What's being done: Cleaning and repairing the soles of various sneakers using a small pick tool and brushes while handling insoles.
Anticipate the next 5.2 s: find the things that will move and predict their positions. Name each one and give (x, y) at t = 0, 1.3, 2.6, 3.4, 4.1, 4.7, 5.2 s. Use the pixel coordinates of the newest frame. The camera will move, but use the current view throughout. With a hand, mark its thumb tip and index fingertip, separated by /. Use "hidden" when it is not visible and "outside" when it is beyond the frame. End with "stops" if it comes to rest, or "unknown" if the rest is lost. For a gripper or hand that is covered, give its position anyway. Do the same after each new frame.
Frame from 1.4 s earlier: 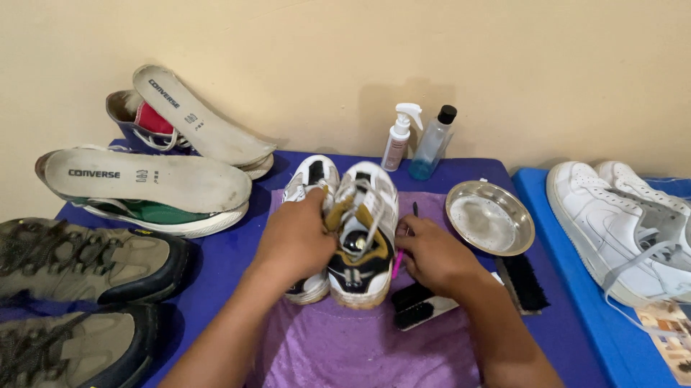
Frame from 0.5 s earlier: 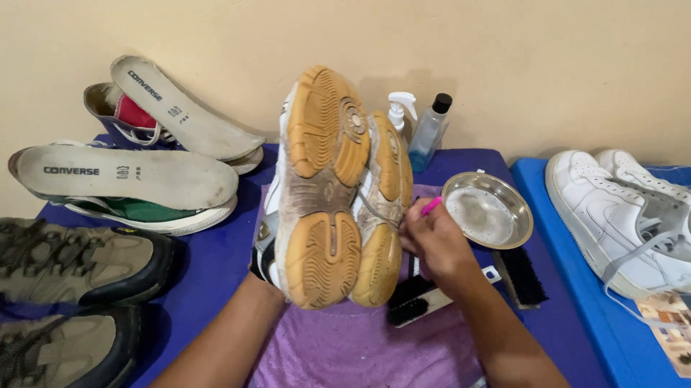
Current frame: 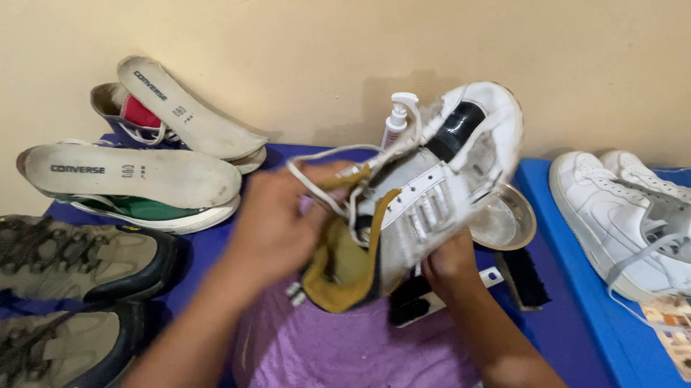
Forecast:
white gum-soled sneaker without laces: hidden (569, 190) (512, 201) (502, 195) (495, 193) (494, 174) (507, 177)
white gum-soled sneaker with laces: (405, 199) (319, 155) (359, 173) stops
pink-handled pick tool: hidden hidden hidden hidden hidden (518, 200) (539, 204)
left hand: (343, 189)/(361, 169) (303, 126)/(308, 108) (372, 164)/(391, 154) (415, 109)/(415, 105) (316, 107)/(335, 78) (389, 182)/(402, 185) (318, 95)/(322, 95)
right hand: (424, 204)/(430, 194) (602, 229)/(527, 165) (552, 221)/(475, 172) (534, 212)/(474, 170) (528, 207)/(472, 165) (495, 198)/(500, 160) (519, 191)/(523, 158)

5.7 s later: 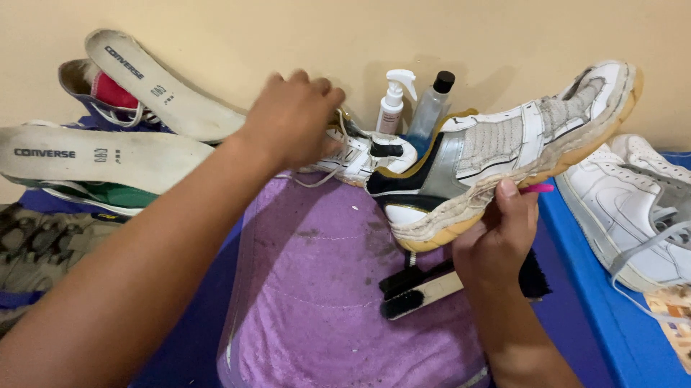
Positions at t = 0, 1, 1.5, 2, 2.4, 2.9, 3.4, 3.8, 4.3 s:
white gum-soled sneaker without laces: (502, 156) (448, 163) (359, 173) (336, 184) (348, 190) (351, 192) stops
white gum-soled sneaker with laces: (348, 153) (354, 156) (290, 139) stops
pink-handled pick tool: (537, 189) (491, 193) (436, 202) (445, 195) (453, 212) (461, 213) (450, 229) stops
left hand: (333, 149)/(333, 108) (349, 120)/(348, 116) (321, 183)/(325, 158) (326, 200)/(330, 165) (342, 212)/(338, 170) (344, 214)/(343, 172) (346, 217)/(343, 172) stops
right hand: (509, 180)/(518, 145) (446, 184)/(479, 185) (384, 229)/(422, 211) (421, 191)/(426, 207) (482, 188)/(441, 209) (441, 206)/(438, 202) (420, 218)/(414, 216) (417, 218)/(411, 217) (423, 221)/(412, 221)

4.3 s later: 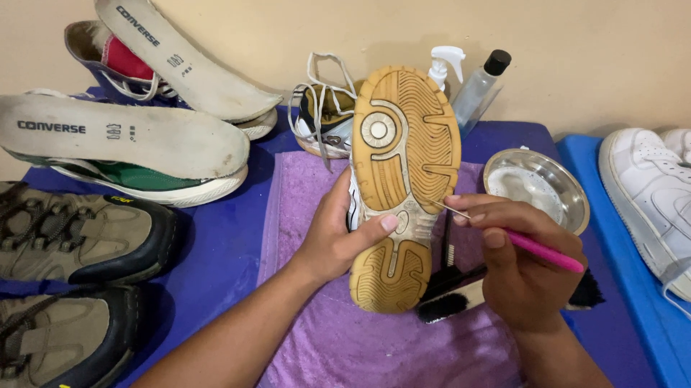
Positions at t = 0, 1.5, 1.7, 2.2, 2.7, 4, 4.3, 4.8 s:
pink-handled pick tool: (521, 241) (531, 231) (540, 233) (546, 229) (546, 231) (598, 166) (588, 179) (586, 184)
left hand: (393, 217)/(388, 167) (394, 222)/(391, 169) (398, 226)/(392, 171) (401, 229)/(394, 172) (401, 231)/(394, 172) (378, 218)/(373, 148) (382, 216)/(379, 152) (382, 218)/(379, 151)
right hand: (490, 226)/(469, 223) (501, 221)/(506, 198) (515, 223)/(513, 201) (521, 223)/(524, 196) (522, 221)/(521, 195) (573, 154)/(531, 163) (558, 164)/(526, 165) (550, 164)/(524, 166)

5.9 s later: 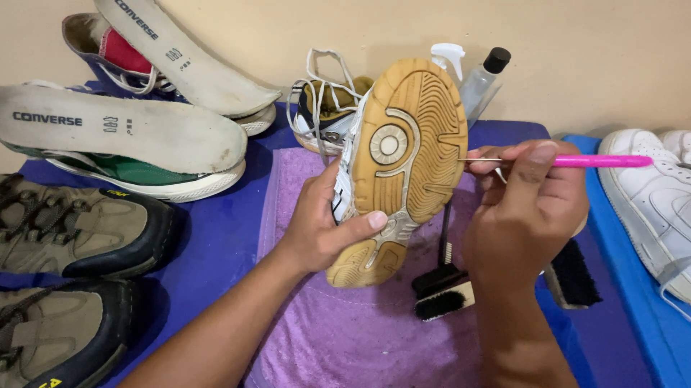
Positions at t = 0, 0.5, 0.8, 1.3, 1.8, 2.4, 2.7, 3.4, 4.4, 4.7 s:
white gum-soled sneaker without laces: (399, 174) (399, 172) (403, 174) (405, 176) (403, 177) (405, 178) (405, 178) (401, 179) (412, 187) (409, 186)
pink-handled pick tool: (572, 161) (578, 174) (584, 194) (558, 221) (501, 234) (500, 237) (481, 250) (468, 242) (507, 251) (498, 272)
left hand: (382, 216)/(381, 165) (380, 214)/(381, 160) (384, 218)/(384, 158) (386, 223)/(386, 158) (387, 222)/(386, 159) (387, 223)/(388, 161) (388, 224)/(388, 161) (390, 228)/(393, 179) (395, 234)/(372, 220) (392, 236)/(386, 212)
right hand: (548, 142)/(511, 157) (554, 152)/(519, 163) (570, 172)/(522, 178) (522, 192)/(511, 179) (460, 194)/(459, 188) (456, 194)/(455, 189) (445, 197)/(439, 189) (447, 179)/(431, 181) (480, 206)/(467, 186) (472, 244)/(447, 205)

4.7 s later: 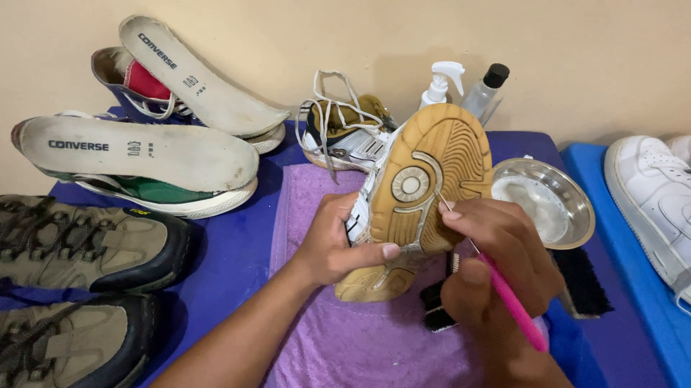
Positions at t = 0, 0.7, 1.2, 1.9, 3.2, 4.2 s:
white gum-soled sneaker without laces: (413, 199) (415, 203) (410, 194) (400, 193) (384, 172) (385, 187)
pink-handled pick tool: (499, 282) (531, 224) (485, 243) (483, 242) (449, 265) (470, 285)
left hand: (398, 248)/(392, 225) (396, 253)/(386, 233) (387, 247)/(377, 170) (360, 201)/(364, 201) (340, 127)/(321, 194) (340, 154)/(380, 132)
right hand: (472, 256)/(449, 219) (524, 194)/(528, 162) (451, 232)/(496, 171) (453, 220)/(471, 177) (424, 254)/(422, 233) (462, 291)/(444, 250)

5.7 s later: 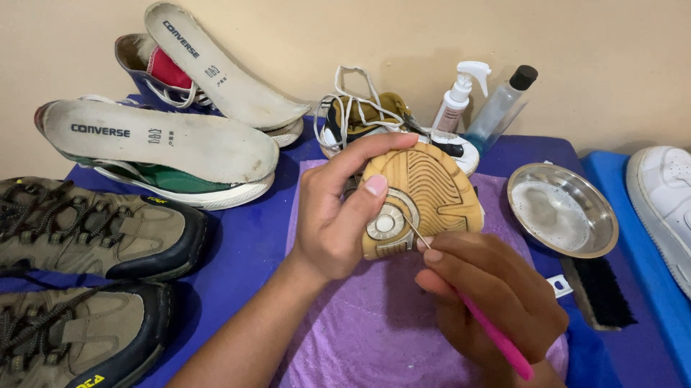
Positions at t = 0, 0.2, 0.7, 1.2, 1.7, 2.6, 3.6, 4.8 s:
white gum-soled sneaker without laces: (418, 200) (419, 201) (415, 199) (415, 199) (414, 198) (414, 200) (414, 201) (394, 187)
pink-handled pick tool: (478, 315) (478, 318) (477, 325) (465, 338) (477, 336) (475, 331) (482, 321) (465, 288)
left hand: (379, 177)/(409, 141) (380, 179)/(411, 143) (377, 179)/(409, 141) (376, 178)/(405, 139) (375, 177)/(404, 138) (375, 179)/(405, 139) (377, 185)/(408, 143) (354, 156)/(382, 127)
right hand: (422, 280)/(430, 259) (422, 279)/(432, 261) (420, 285)/(428, 265) (405, 277)/(414, 266) (411, 279)/(418, 264) (413, 282)/(411, 263) (423, 282)/(422, 265) (415, 250)/(413, 248)

